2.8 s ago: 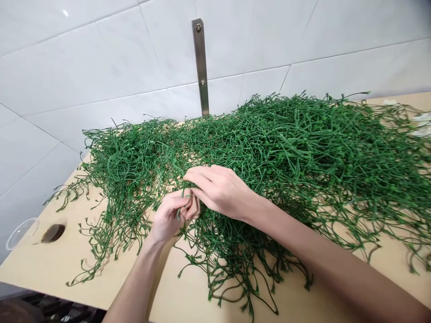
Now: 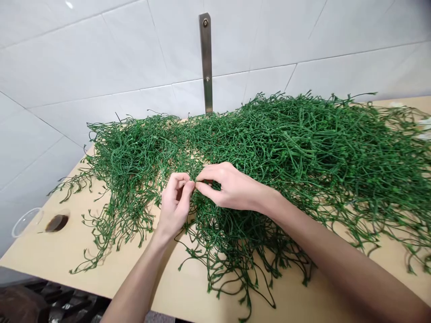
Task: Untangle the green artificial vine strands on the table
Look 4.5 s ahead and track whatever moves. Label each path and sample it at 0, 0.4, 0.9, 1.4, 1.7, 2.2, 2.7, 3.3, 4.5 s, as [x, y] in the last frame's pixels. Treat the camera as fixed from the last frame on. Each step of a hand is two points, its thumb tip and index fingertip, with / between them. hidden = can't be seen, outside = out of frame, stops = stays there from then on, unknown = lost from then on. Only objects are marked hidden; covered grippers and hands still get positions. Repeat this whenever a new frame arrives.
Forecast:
left hand: [195, 180]/[191, 185] [198, 183]/[194, 185] [188, 177]/[184, 179] [192, 182]/[190, 186] [194, 186]/[194, 188] [196, 181]/[191, 186] [184, 177]/[178, 179] [197, 186]/[190, 185] [191, 180]/[178, 176]
right hand: [198, 186]/[202, 195] [201, 189]/[205, 199] [204, 181]/[199, 187] [198, 194]/[200, 198] [203, 195]/[214, 201] [199, 198]/[206, 205] [206, 181]/[199, 186] [200, 192]/[206, 200] [200, 189]/[193, 191]

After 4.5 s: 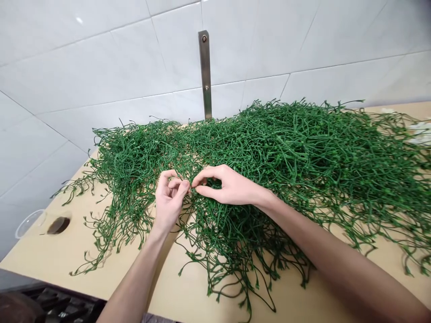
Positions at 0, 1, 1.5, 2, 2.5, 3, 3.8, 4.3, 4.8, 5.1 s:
green artificial vine strand: [191, 185] [186, 185] [191, 190] [196, 189] [198, 189] [176, 184] [184, 192] [191, 181] stops
left hand: [190, 181]/[178, 177] [198, 185]/[198, 183] [204, 190]/[203, 195] [204, 189]/[201, 196] [205, 190]/[201, 198] [187, 183]/[187, 189] [172, 203]/[181, 174] [191, 184]/[190, 181] [184, 184]/[190, 178] [183, 179]/[187, 174]
right hand: [199, 189]/[193, 192] [196, 185]/[201, 188] [202, 192]/[214, 199] [214, 187]/[209, 195] [204, 192]/[208, 200] [214, 181]/[205, 191] [194, 178]/[193, 180] [201, 182]/[191, 174] [200, 185]/[194, 180] [203, 175]/[198, 158]

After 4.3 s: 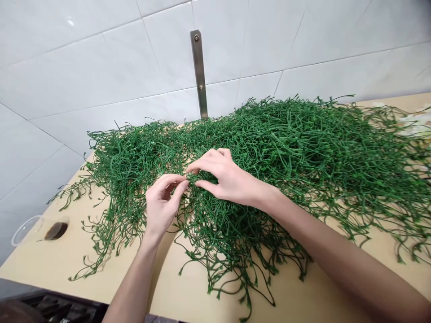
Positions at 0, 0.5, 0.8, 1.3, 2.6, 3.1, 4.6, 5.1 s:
green artificial vine strand: [188, 181] [187, 179] [185, 180] [193, 192] [199, 188] [202, 192] [200, 190] [196, 189]
left hand: [187, 184]/[187, 181] [180, 184]/[186, 178] [180, 180]/[183, 174] [187, 183]/[186, 184] [198, 189]/[199, 193] [200, 192]/[206, 199] [198, 187]/[199, 197] [195, 185]/[196, 194]
right hand: [197, 181]/[187, 174] [196, 184]/[191, 180] [199, 175]/[193, 157] [200, 182]/[197, 182] [203, 190]/[201, 194] [205, 193]/[215, 198] [203, 187]/[206, 195] [199, 190]/[203, 195]

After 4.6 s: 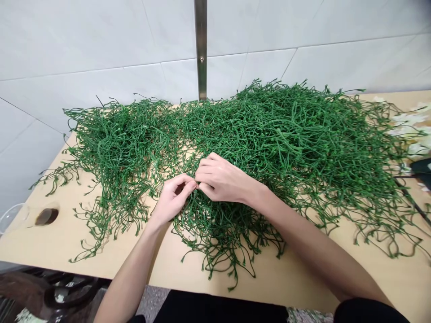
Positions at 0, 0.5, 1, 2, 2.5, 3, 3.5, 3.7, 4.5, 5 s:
left hand: [195, 181]/[196, 190] [193, 179]/[193, 187] [194, 180]/[195, 188] [192, 181]/[193, 184] [195, 184]/[198, 183] [197, 185]/[201, 185] [194, 179]/[195, 179] [194, 180]/[195, 179] [189, 177]/[189, 181] [189, 178]/[190, 178]
right hand: [201, 181]/[203, 188] [197, 184]/[200, 188] [202, 176]/[202, 188] [199, 186]/[199, 184] [204, 185]/[212, 190] [204, 188]/[215, 192] [203, 178]/[199, 177] [193, 191]/[197, 187] [215, 163]/[208, 171] [193, 188]/[196, 189]

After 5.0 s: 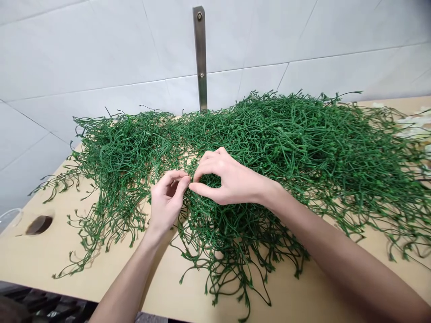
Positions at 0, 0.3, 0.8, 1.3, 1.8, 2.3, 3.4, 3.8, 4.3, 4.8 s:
green artificial vine strand: [189, 182] [193, 181] [194, 179] [200, 185] [193, 182] [192, 182] [184, 184] [186, 176] [178, 177] [184, 181]
left hand: [189, 177]/[190, 179] [192, 180]/[193, 180] [193, 182]/[193, 182] [198, 186]/[198, 195] [192, 178]/[189, 191] [191, 179]/[185, 193] [187, 172]/[183, 180] [183, 173]/[182, 175] [197, 185]/[179, 180] [198, 190]/[185, 182]
right hand: [192, 187]/[196, 190] [197, 187]/[203, 192] [201, 182]/[202, 186] [204, 188]/[210, 192] [214, 163]/[203, 168] [196, 182]/[201, 186] [194, 188]/[191, 192] [202, 180]/[200, 185] [214, 172]/[205, 178] [201, 188]/[196, 190]

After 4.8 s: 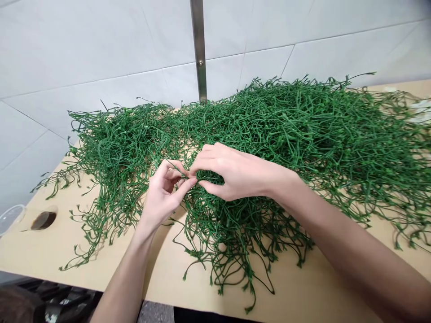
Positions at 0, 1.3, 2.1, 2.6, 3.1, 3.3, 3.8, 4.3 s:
green artificial vine strand: [183, 173] [198, 178] [192, 174] [192, 175] [191, 173] [193, 176] [192, 175] [193, 170]
left hand: [198, 183]/[185, 174] [200, 182]/[197, 193] [194, 174]/[192, 182] [190, 171]/[188, 186] [194, 172]/[192, 186] [195, 172]/[193, 186] [192, 171]/[193, 183] [192, 171]/[189, 173]
right hand: [202, 180]/[196, 182] [202, 183]/[215, 185] [194, 181]/[197, 182] [196, 174]/[202, 178] [196, 178]/[201, 184] [196, 177]/[203, 183] [206, 169]/[204, 179] [200, 173]/[198, 177]

